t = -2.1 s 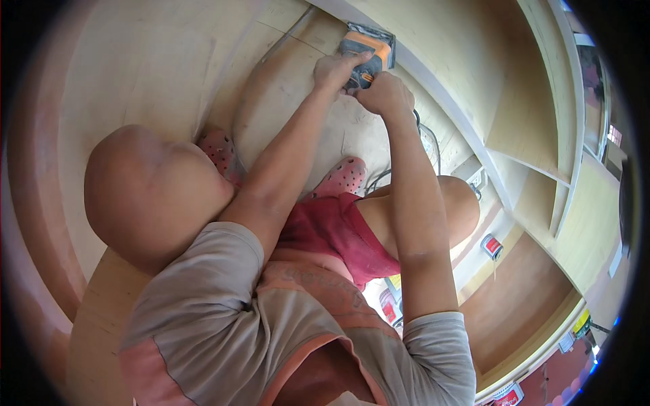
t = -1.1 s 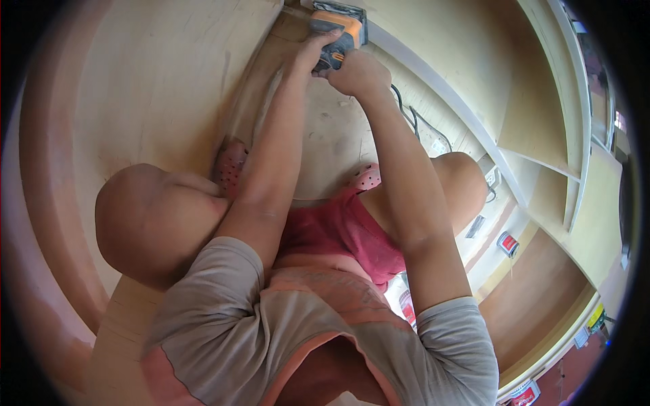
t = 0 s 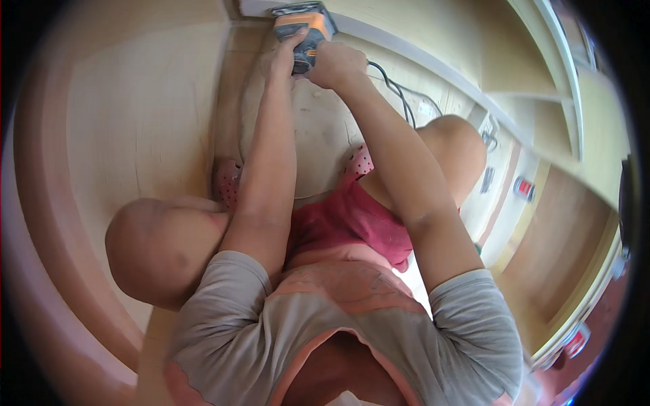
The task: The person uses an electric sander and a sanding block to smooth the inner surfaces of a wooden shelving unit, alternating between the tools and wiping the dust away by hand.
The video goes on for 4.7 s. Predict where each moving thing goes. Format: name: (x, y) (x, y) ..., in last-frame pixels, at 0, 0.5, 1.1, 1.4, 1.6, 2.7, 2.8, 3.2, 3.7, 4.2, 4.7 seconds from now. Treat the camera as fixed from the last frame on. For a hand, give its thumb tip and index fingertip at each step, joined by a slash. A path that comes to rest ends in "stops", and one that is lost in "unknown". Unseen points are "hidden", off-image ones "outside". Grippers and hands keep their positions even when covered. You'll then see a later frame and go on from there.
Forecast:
orange and grey electric sander: (304, 33) (344, 37) (361, 46) (377, 49) (396, 57) (386, 66) (388, 61) (401, 59) (402, 60) (406, 61) (422, 70)
left hand: (309, 33)/(301, 43) (344, 40)/(338, 46) (349, 47)/(356, 51) (367, 53)/(372, 56) (396, 65)/(392, 65) unknown
right hand: (315, 73)/(324, 63) (350, 83)/(355, 71) (367, 80)/(372, 71) (379, 85)/(386, 75) (396, 93)/(404, 82) (378, 75)/(389, 84) (377, 72)/(391, 79) (388, 69)/(397, 75) (389, 73)/(402, 78) (393, 71)/(406, 79) (409, 80)/(420, 87)

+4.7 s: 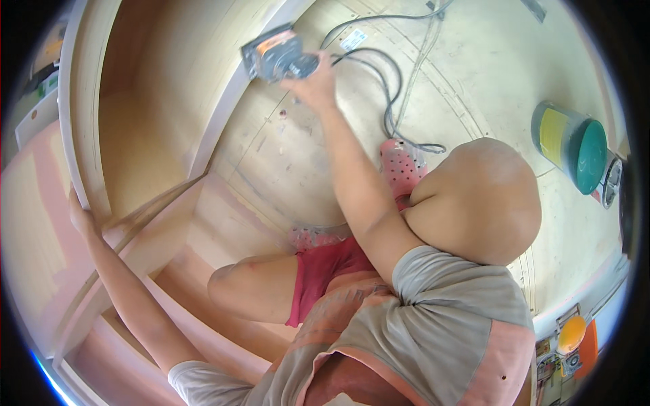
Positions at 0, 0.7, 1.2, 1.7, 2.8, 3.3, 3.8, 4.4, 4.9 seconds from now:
orange and grey electric sander: (277, 57) (316, 13) (295, 26) (283, 46) (269, 74) (242, 131) (220, 165) (211, 171) (212, 167)
left hand: (71, 187)/(77, 180) (73, 192)/(79, 184) (74, 190)/(77, 186) (79, 204)/(87, 199) (208, 168)/(203, 166) (201, 157)/(200, 156) (220, 180)/(238, 162) (211, 185)/(216, 170) (211, 181)/(215, 169)
right hand: (281, 83)/(307, 55) (320, 37)/(349, 16) (300, 39)/(337, 24) (296, 53)/(325, 41) (282, 74)/(282, 66) (252, 137)/(254, 119) (231, 175)/(217, 152) (235, 178)/(225, 164) (242, 175)/(237, 161)

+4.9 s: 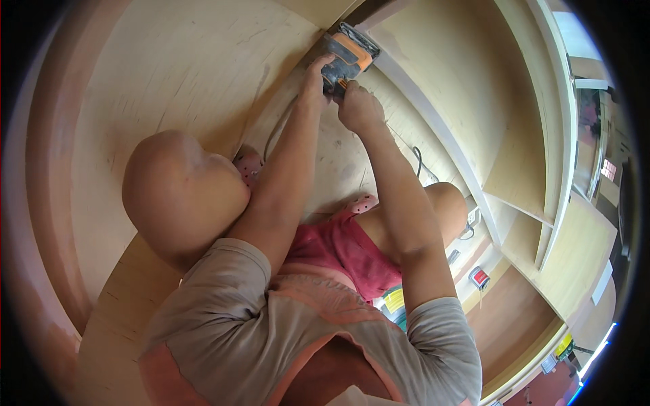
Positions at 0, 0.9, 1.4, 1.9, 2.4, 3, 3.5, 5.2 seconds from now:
orange and grey electric sander: (347, 58) (356, 67) (349, 61) (351, 57) (350, 56) (347, 62) (345, 65) (363, 70)
left hand: (331, 54)/(337, 56) (334, 61)/(341, 66) (328, 53)/(337, 55) (327, 48)/(339, 53) (328, 46)/(339, 53) (328, 50)/(339, 60) (325, 57)/(336, 63) (339, 68)/(345, 72)
right hand: (337, 99)/(352, 93) (345, 110)/(354, 103) (349, 101)/(354, 93) (345, 98)/(355, 90) (335, 96)/(349, 88) (333, 98)/(348, 89) (336, 104)/(348, 94) (356, 109)/(370, 101)

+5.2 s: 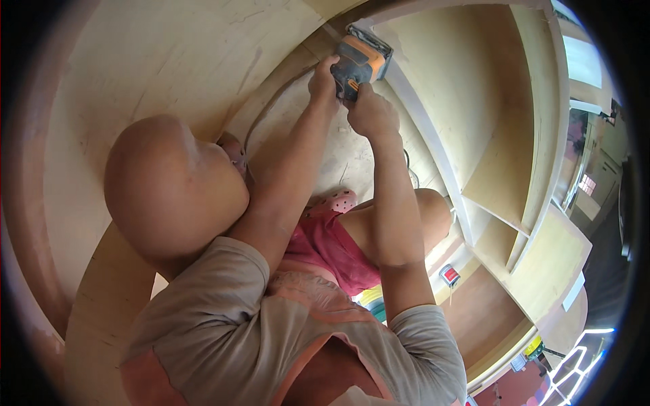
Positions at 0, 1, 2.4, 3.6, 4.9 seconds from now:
orange and grey electric sander: (360, 62) (354, 53) (390, 34) (487, 17) (510, 21)
left hand: (335, 57)/(340, 62) (335, 47)/(330, 55) (377, 27)/(346, 38) (504, 27)/outside (521, 36)/(473, 7)
right hand: (348, 101)/(363, 94) (336, 96)/(354, 89) (370, 88)/(391, 74) (445, 74)/(474, 62) (466, 70)/(503, 66)

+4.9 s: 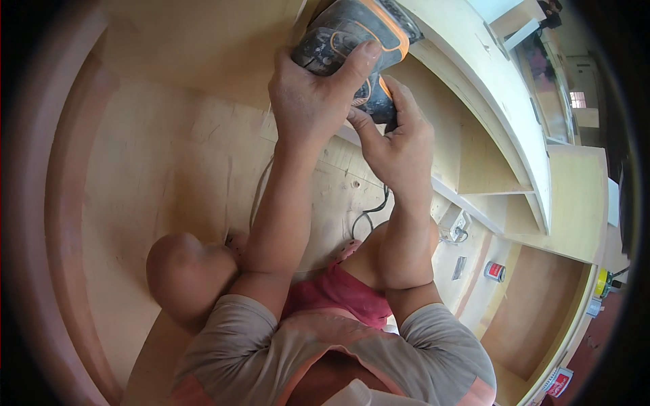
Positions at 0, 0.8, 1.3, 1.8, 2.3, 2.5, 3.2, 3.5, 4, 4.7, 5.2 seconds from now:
orange and grey electric sander: (355, 46) (343, 66) (315, 101) (320, 97) (342, 76) (344, 75) (354, 62) (358, 57) (378, 45) (369, 46) (311, 96)
left hand: (362, 54)/(331, 58) (344, 69)/(325, 72) (301, 110)/(291, 111) (312, 104)/(294, 104) (357, 93)/(316, 85) (360, 97)/(315, 85) (375, 77)/(326, 68) (373, 69)/(334, 63) (424, 65)/(346, 43) (403, 53)/(342, 50) (313, 104)/(307, 97)
right hand: (346, 112)/(378, 83) (340, 127)/(364, 100) (316, 151)/(330, 129) (325, 148)/(340, 126) (349, 137)/(363, 112) (351, 136)/(364, 110) (355, 126)/(376, 99) (361, 123)/(384, 95) (391, 117)/(413, 88) (376, 108)/(397, 79) (315, 146)/(334, 120)

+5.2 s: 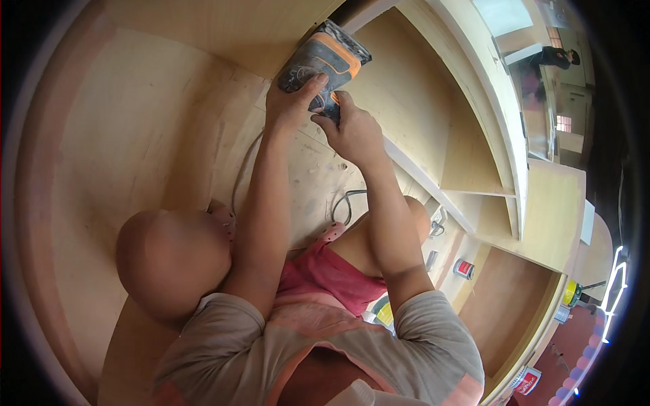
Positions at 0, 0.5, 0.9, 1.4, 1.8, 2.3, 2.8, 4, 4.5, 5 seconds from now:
orange and grey electric sander: (325, 66) (361, 54) (318, 77) (299, 94) (295, 101) (297, 97) (297, 93) (335, 139) (339, 183) (340, 179)
left hand: (330, 73)/(320, 67) (380, 78)/(344, 65) (321, 94)/(311, 87) (298, 106)/(293, 105) (289, 110)/(290, 113) (289, 109)/(287, 108) (289, 104)/(286, 103) (289, 86)/(281, 76) (298, 67)/(287, 61) (290, 91)/(275, 81)
right hand: (319, 118)/(341, 96) (354, 111)/(373, 92) (312, 127)/(332, 109) (297, 139)/(314, 127) (296, 144)/(310, 133) (297, 142)/(310, 131) (293, 139)/(308, 125) (343, 174)/(349, 165) (349, 216)/(354, 205) (351, 212)/(354, 202)

